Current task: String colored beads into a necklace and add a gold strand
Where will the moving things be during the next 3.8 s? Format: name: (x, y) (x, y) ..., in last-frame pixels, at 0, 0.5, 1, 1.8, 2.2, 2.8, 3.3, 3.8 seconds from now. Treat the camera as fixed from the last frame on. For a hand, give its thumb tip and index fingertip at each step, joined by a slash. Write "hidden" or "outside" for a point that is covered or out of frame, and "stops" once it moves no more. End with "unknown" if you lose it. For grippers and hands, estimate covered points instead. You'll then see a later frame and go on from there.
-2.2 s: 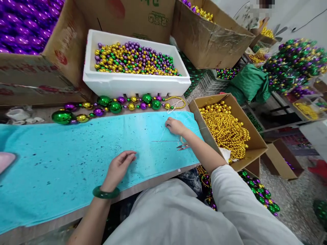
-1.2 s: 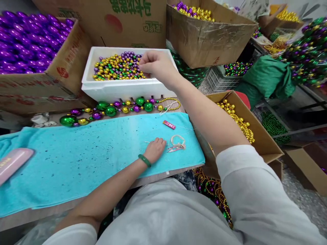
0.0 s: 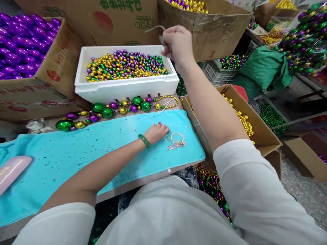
thin white thread: (157, 27) (187, 38) (164, 111) (125, 131) (121, 133) (119, 137) (120, 137) (120, 134)
long metal needle: hidden (137, 128) (119, 144) (125, 148) (124, 149) (123, 150) (125, 150) (127, 145)
left hand: (165, 131)/(167, 131) (139, 128)/(136, 125) (108, 128)/(109, 121) (126, 143)/(131, 138) (123, 143)/(128, 138) (122, 144)/(127, 138) (125, 145)/(129, 139) (127, 146)/(132, 139)
right hand: (165, 39)/(164, 34) (187, 40)/(189, 39) (170, 111)/(171, 111) (129, 132)/(132, 133) (120, 133)/(122, 132) (124, 138)/(123, 139) (126, 139)/(123, 140) (124, 135)/(122, 137)

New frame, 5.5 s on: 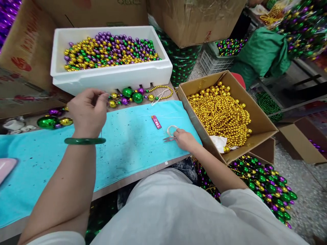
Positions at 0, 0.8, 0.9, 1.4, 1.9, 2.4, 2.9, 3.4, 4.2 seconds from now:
thin white thread: (153, 118) (170, 120) (169, 123) hidden hidden hidden hidden hidden hidden
right hand: (175, 139)/(174, 137) (190, 123)/(189, 123) (191, 125)/(190, 125) (178, 127)/(179, 122) (125, 160)/(124, 154) (89, 193)/(93, 188) outside outside outside

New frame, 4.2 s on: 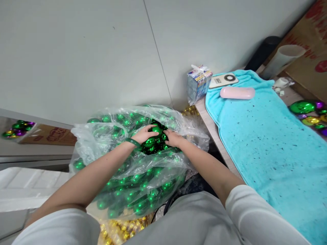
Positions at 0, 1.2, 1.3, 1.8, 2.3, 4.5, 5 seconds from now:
bunch of large green beads: (157, 138) (171, 134) (173, 136) (262, 126) (268, 128) hidden hidden
left hand: (160, 133)/(159, 127) (163, 122)/(168, 125) (164, 122)/(170, 127) (301, 111)/(286, 110) (295, 123)/(283, 106) unknown
right hand: (166, 142)/(163, 132) (185, 125)/(178, 127) (191, 126)/(181, 129) (325, 126)/(304, 120) (311, 130)/outside unknown

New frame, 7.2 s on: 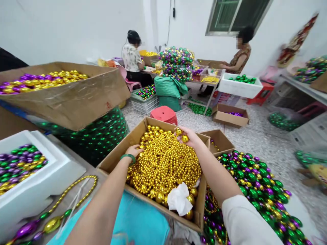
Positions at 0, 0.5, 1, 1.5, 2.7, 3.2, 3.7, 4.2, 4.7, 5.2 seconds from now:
bunch of medium gold beads: (182, 137) (141, 154) outside outside outside stops
left hand: (147, 149)/(143, 146) (137, 156)/(141, 149) outside outside unknown
right hand: (179, 126)/(176, 130) (138, 145)/(136, 146) outside outside outside unknown

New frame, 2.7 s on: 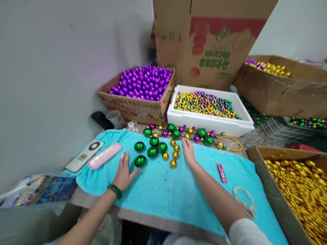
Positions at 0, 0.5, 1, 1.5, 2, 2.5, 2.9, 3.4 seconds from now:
bunch of medium purple beads: hidden hidden hidden hidden (146, 96) (147, 92) (154, 93) (186, 157)
left hand: (139, 166)/(128, 150) (130, 174)/(129, 162) (122, 161)/(125, 149) (142, 100)/(137, 95) (141, 100)/(141, 99) (150, 96)/(147, 95) (154, 82)/(157, 92) (186, 168)/(185, 162)
right hand: (184, 136)/(181, 134) (158, 91)/(156, 88) (152, 97)/(147, 90) (153, 96)/(151, 92) (151, 95)/(150, 92) (148, 94)/(147, 91) (162, 87)/(159, 89) (184, 147)/(185, 144)

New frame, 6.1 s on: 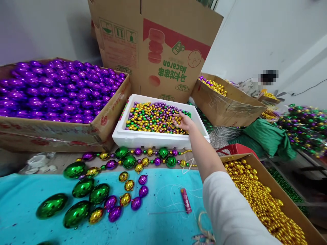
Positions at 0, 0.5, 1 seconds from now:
right hand: (178, 111)/(174, 116) (172, 130)/(171, 127) (170, 121)/(167, 121)

